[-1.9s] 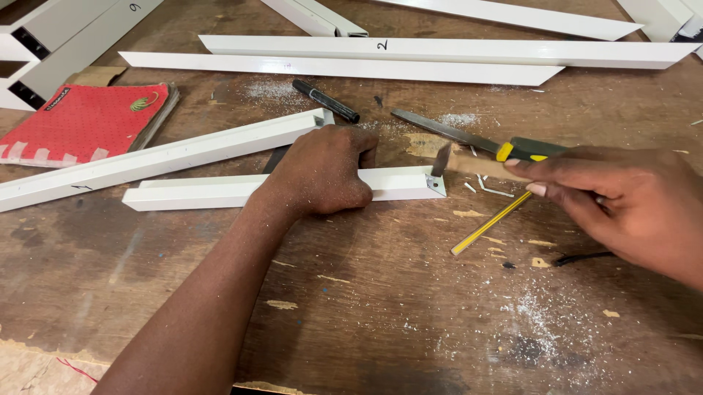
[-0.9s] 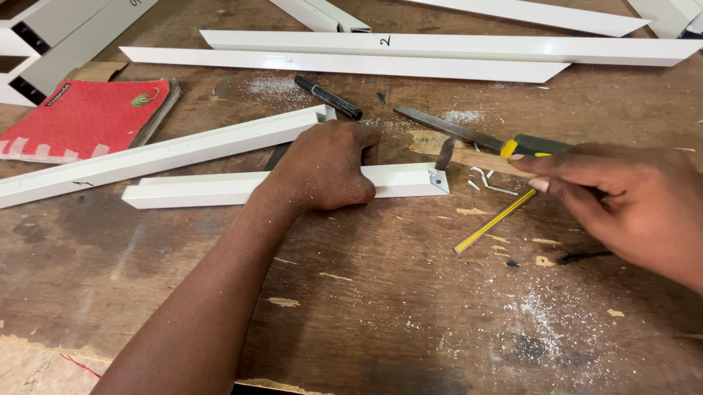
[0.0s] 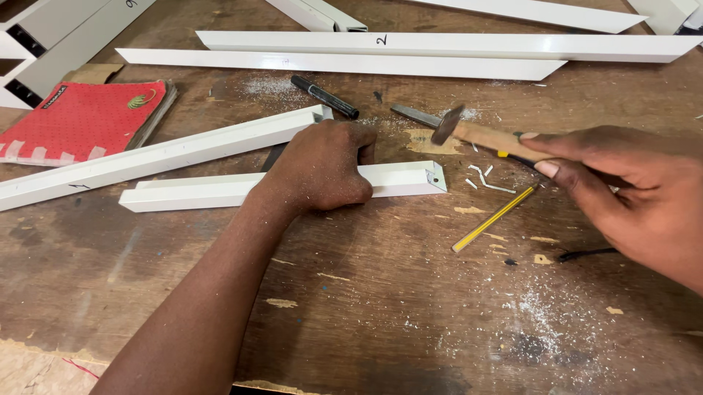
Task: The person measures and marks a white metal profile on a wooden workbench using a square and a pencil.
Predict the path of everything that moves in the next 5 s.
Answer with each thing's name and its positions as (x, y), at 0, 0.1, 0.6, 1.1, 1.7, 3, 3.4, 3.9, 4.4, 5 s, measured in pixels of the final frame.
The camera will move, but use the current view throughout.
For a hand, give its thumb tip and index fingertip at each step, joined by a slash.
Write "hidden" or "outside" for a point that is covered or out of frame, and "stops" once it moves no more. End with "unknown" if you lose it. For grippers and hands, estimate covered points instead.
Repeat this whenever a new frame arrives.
short white metal profile: (283, 188) (283, 187) (285, 188) (286, 189) (284, 188) (284, 189) (285, 188) (283, 188) (282, 187) (298, 197)
small wooden-handled hammer: (518, 144) (516, 162) (519, 171) (521, 177) (518, 174) (520, 172) (523, 175) (595, 109) (548, 133) (548, 133)
yellow striped pencil: (495, 217) (495, 217) (495, 217) (495, 217) (495, 217) (495, 217) (495, 217) (495, 217) (495, 217) (584, 116)
left hand: (355, 189)/(354, 171) (355, 189)/(354, 172) (356, 187)/(354, 171) (357, 188)/(355, 172) (355, 189)/(354, 172) (353, 188)/(352, 173) (354, 188)/(353, 172) (351, 190)/(350, 172) (353, 190)/(350, 172) (367, 211)/(371, 186)
right hand: (551, 177)/(523, 158) (545, 187)/(519, 166) (563, 182)/(533, 168) (556, 192)/(530, 174) (556, 194)/(531, 175) (561, 183)/(531, 171) (561, 195)/(536, 176) (605, 125)/(594, 99) (573, 165)/(555, 137) (572, 163)/(552, 158)

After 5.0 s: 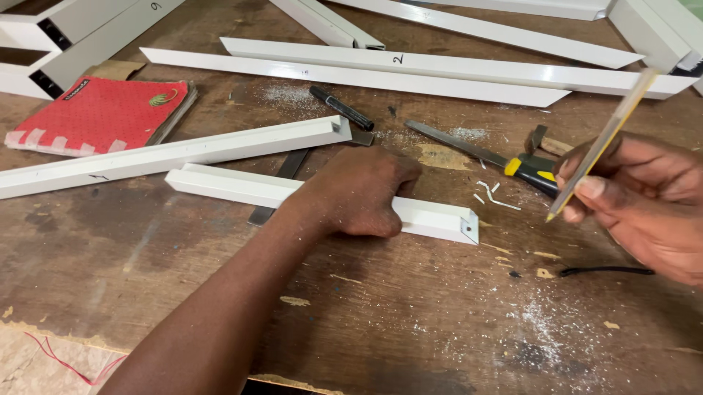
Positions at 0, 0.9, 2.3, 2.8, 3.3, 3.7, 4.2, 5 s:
yellow striped pencil: (601, 145) (544, 190) (539, 195) (540, 196) (540, 197) (541, 200) (559, 180) (536, 192)
right hand: (585, 188)/(565, 181) (514, 221)/(504, 215) (505, 231)/(493, 221) (504, 232)/(489, 219) (509, 232)/(496, 220) (505, 233)/(492, 221) (523, 209)/(505, 200) (501, 234)/(488, 221)

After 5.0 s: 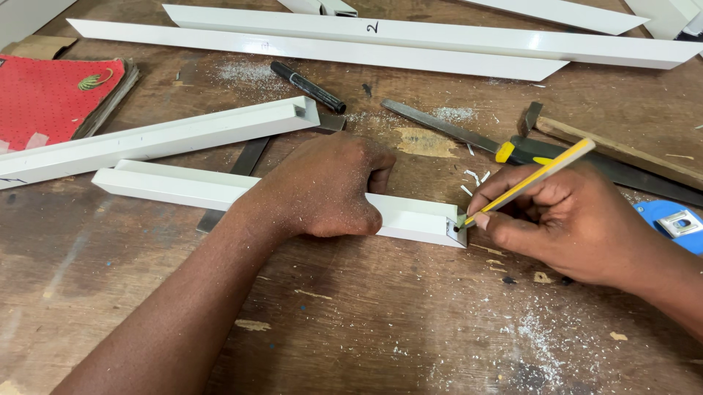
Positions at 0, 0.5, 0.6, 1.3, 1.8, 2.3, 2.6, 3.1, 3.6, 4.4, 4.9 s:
yellow striped pencil: (527, 184) (519, 179) (521, 186) (554, 163) (542, 193) (544, 197) (534, 200) (533, 199) (527, 203) (523, 205) (652, 116)
right hand: (487, 232)/(473, 217) (484, 232)/(468, 216) (482, 235)/(466, 217) (509, 204)/(496, 190) (498, 238)/(484, 220) (508, 233)/(495, 217) (502, 237)/(486, 223) (500, 240)/(484, 221) (497, 241)/(484, 226) (499, 245)/(486, 228) (595, 127)/(577, 130)

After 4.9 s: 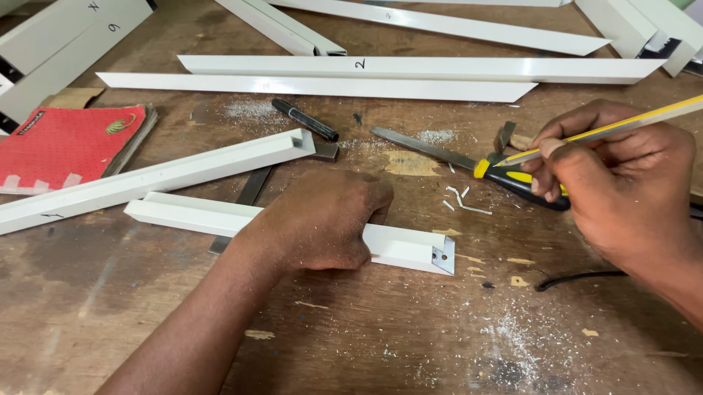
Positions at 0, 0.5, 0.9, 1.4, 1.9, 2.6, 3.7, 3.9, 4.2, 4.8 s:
yellow striped pencil: (602, 133) (583, 137) (555, 188) (535, 192) (525, 198) (531, 195) stops
left hand: (356, 247)/(368, 221) (361, 249)/(375, 224) (378, 211)/(380, 199) (378, 212)/(379, 206) stops
right hand: (556, 144)/(541, 148) (554, 141)/(540, 140) (501, 205)/(493, 192) (486, 218)/(480, 207) (473, 227)/(467, 210) (479, 223)/(474, 207) (479, 220)/(474, 206) (478, 223)/(473, 206) stops

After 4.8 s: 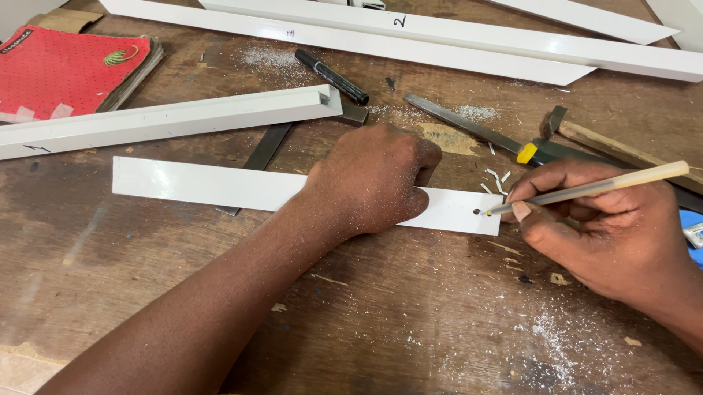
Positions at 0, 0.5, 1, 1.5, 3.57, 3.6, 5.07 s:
short white metal profile: (306, 194) (305, 197) (308, 197) (302, 187) outside outside outside
yellow striped pencil: (587, 190) (597, 183) (627, 159) (502, 246) stops
metal file with black and yellow handle: (509, 145) (509, 145) (509, 145) (509, 145) outside outside outside
left hand: (408, 193)/(406, 188) (409, 195)/(409, 187) (409, 196)/(409, 187) (413, 182)/(410, 166) outside outside outside
right hand: (526, 222)/(521, 199) (527, 216)/(524, 198) (575, 180)/(563, 180) (592, 168)/(609, 186) outside outside outside

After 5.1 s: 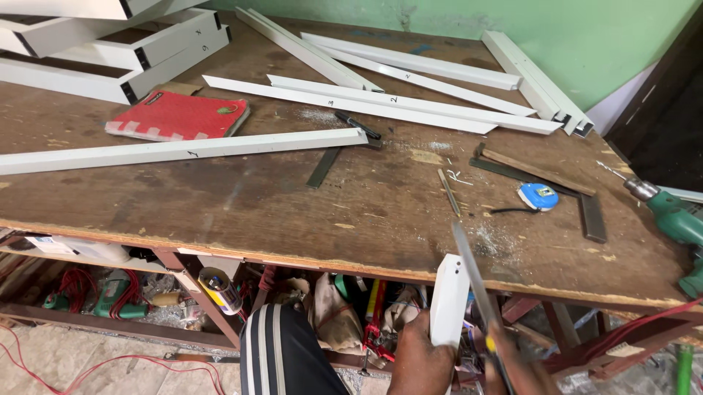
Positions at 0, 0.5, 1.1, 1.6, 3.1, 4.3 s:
short white metal profile: (447, 315) (449, 314) (445, 311) (435, 321) (451, 298) (473, 367)
metal file with black and yellow handle: (487, 313) (483, 323) (479, 296) (512, 313) (488, 294) (544, 317)
left hand: (447, 349)/(448, 319) (445, 346)/(446, 313) (445, 348)/(445, 315) (425, 345)/(444, 305) (451, 329)/(449, 298) outside/(491, 381)
right hand: (486, 342)/(492, 304) (482, 341)/(485, 303) (481, 340)/(486, 298) (511, 339)/(516, 298) (492, 338)/(490, 303) (557, 369)/(567, 321)

